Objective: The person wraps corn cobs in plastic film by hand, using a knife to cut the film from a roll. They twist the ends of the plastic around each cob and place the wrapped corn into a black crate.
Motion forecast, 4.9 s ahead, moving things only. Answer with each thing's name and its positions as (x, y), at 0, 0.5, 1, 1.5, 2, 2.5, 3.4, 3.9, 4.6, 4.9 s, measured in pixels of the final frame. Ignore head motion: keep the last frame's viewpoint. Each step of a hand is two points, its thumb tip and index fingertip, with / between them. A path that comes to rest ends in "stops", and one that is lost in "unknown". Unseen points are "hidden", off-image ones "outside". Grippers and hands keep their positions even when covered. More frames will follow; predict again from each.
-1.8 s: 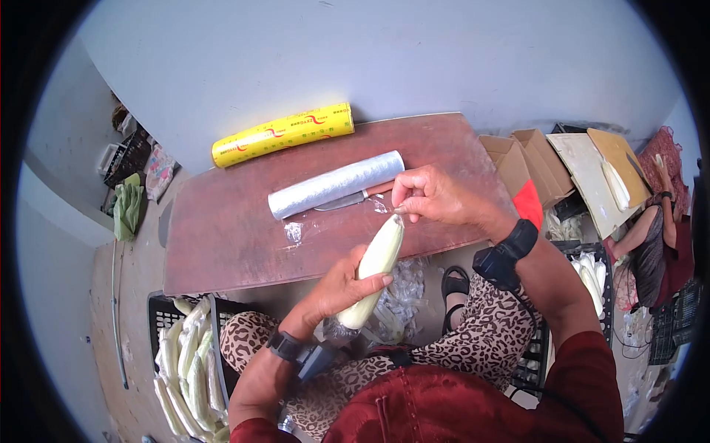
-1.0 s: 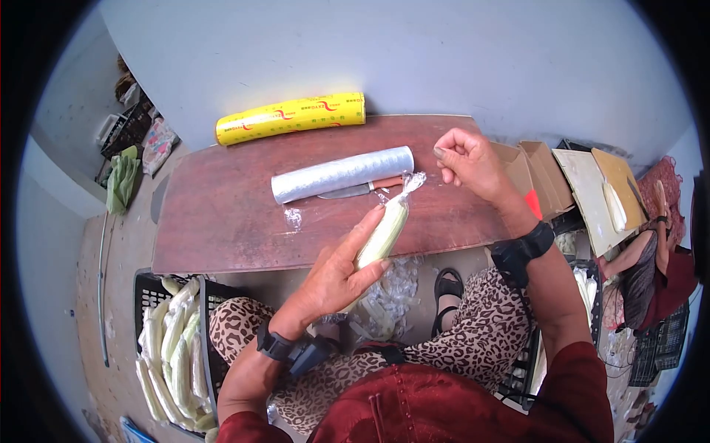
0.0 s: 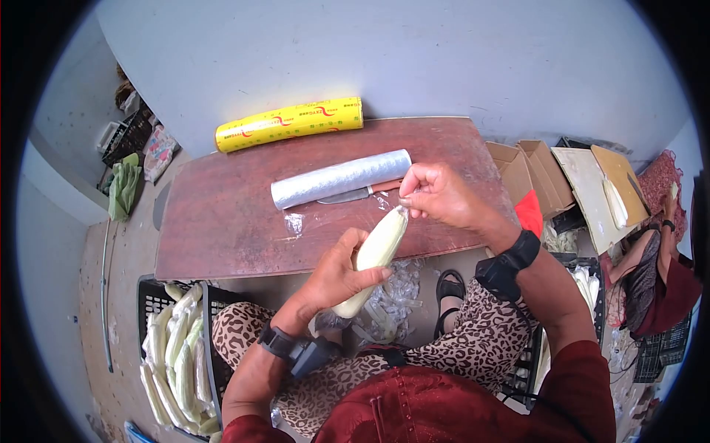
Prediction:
plastic-wrapped corn cob: (373, 261) (384, 262) (383, 261) (381, 267) (380, 269) (373, 271) stops
left hand: (390, 274)/(374, 246) (392, 264)/(394, 239) (397, 264)/(391, 247) (402, 263)/(394, 246) (390, 249)/(398, 238) (390, 249)/(395, 245) (403, 266)/(391, 245) (396, 263)/(395, 253) (395, 259)/(389, 248) (390, 252)/(392, 248)
right hand: (402, 200)/(403, 197) (405, 195)/(403, 189) (402, 203)/(401, 198) (405, 199)/(404, 196) (402, 196)/(395, 185) (400, 193)/(391, 168) (396, 198)/(396, 194) (411, 173)/(408, 167) (391, 213)/(393, 213) (392, 215)/(391, 213)

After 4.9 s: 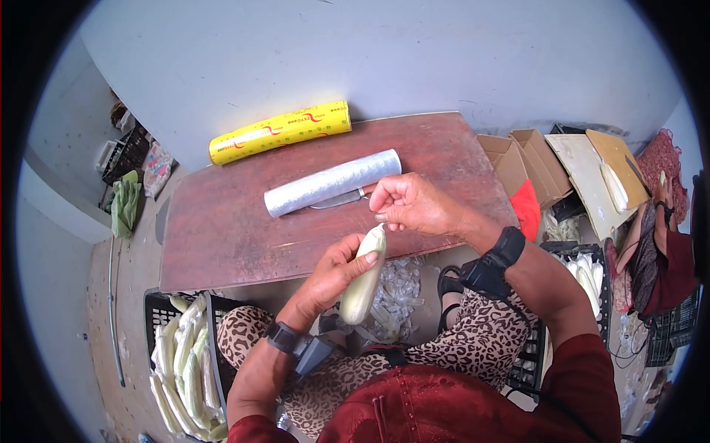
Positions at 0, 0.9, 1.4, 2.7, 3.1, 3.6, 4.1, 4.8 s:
plastic-wrapped corn cob: (364, 277) (359, 277) (356, 281) (359, 286) (372, 278) (350, 258) (321, 229) (330, 225)
left hand: (377, 253)/(381, 248) (369, 247)/(376, 245) (372, 248)/(378, 250) (387, 262)/(374, 251) (384, 255)/(389, 249) (328, 207)/(345, 208) (277, 182)/(292, 185) (263, 177)/(278, 180)
right hand: (377, 215)/(376, 213) (382, 232)/(379, 232) (395, 228)/(395, 226) (386, 215)/(389, 213) (383, 211)/(388, 212) (359, 222)/(357, 223) (348, 261)/(343, 252) (368, 269)/(354, 249)

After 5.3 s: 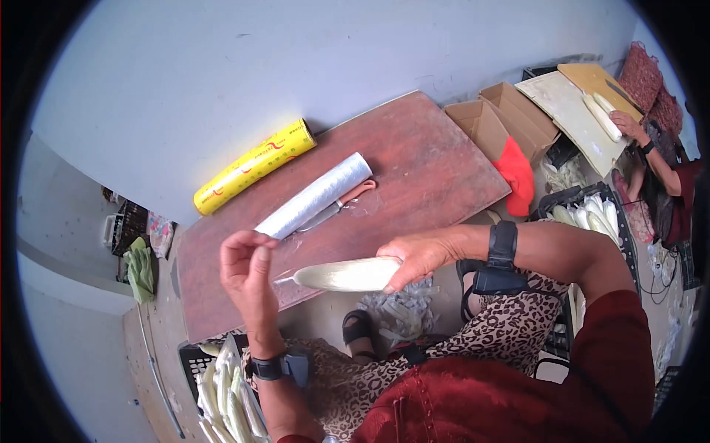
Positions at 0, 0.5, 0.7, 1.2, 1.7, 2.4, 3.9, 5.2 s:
plastic-wrapped corn cob: (348, 275) (355, 294) (376, 281) (374, 291) (365, 297) (369, 294) (371, 278) (374, 268)
left hand: (267, 247)/(254, 234) (401, 311)/(378, 244) (397, 294)/(369, 237) (400, 286)/(391, 258) (391, 279)/(382, 251) (397, 284)/(392, 257) (361, 265)/(370, 228) (383, 260)/(368, 235)
right hand: (389, 294)/(387, 283) (391, 305)/(397, 299) (383, 292)/(392, 289) (387, 251)/(390, 250) (388, 191)/(389, 188) (387, 240)/(392, 233) (368, 223)/(368, 222) (361, 218)/(364, 218)

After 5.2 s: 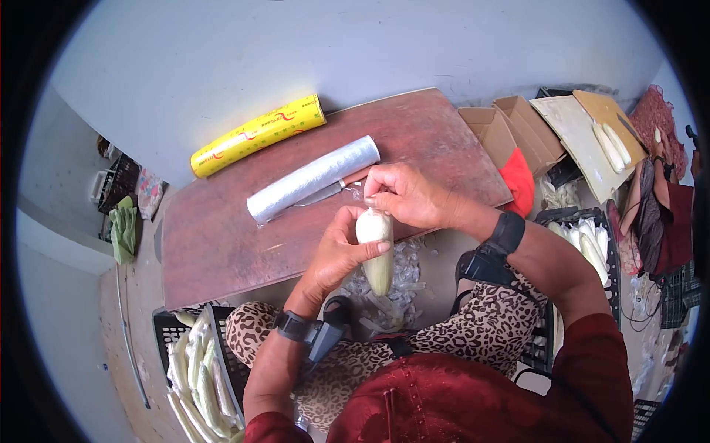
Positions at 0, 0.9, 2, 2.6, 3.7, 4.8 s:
plastic-wrapped corn cob: (376, 250) (366, 231) (369, 269) (362, 269) (364, 268) (369, 262)
left hand: (388, 244)/(374, 217) (389, 230)/(363, 205) (390, 242)/(390, 227) (363, 235)/(386, 231) (355, 233)/(385, 226) (351, 224)/(384, 216)
right hand: (371, 198)/(373, 198) (373, 174)/(374, 178) (376, 152)/(376, 152) (362, 216)/(343, 215) (357, 207)/(355, 214) (355, 204)/(364, 206)

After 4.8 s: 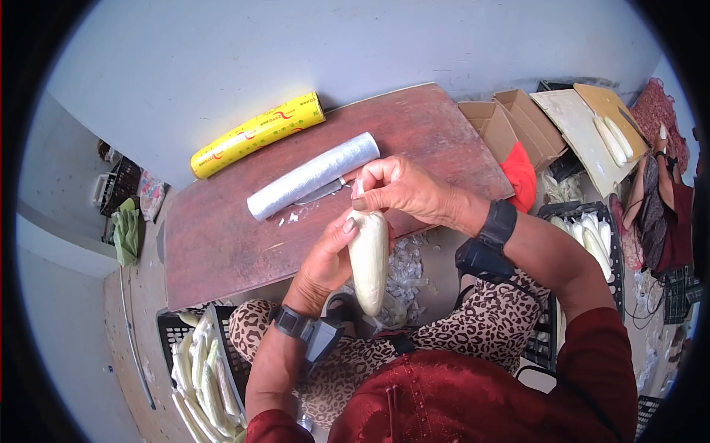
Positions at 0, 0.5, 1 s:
plastic-wrapped corn cob: (368, 260) (364, 237) (376, 227)
left hand: (350, 222)/(384, 214) (368, 226)/(363, 195) (352, 214)/(356, 200)

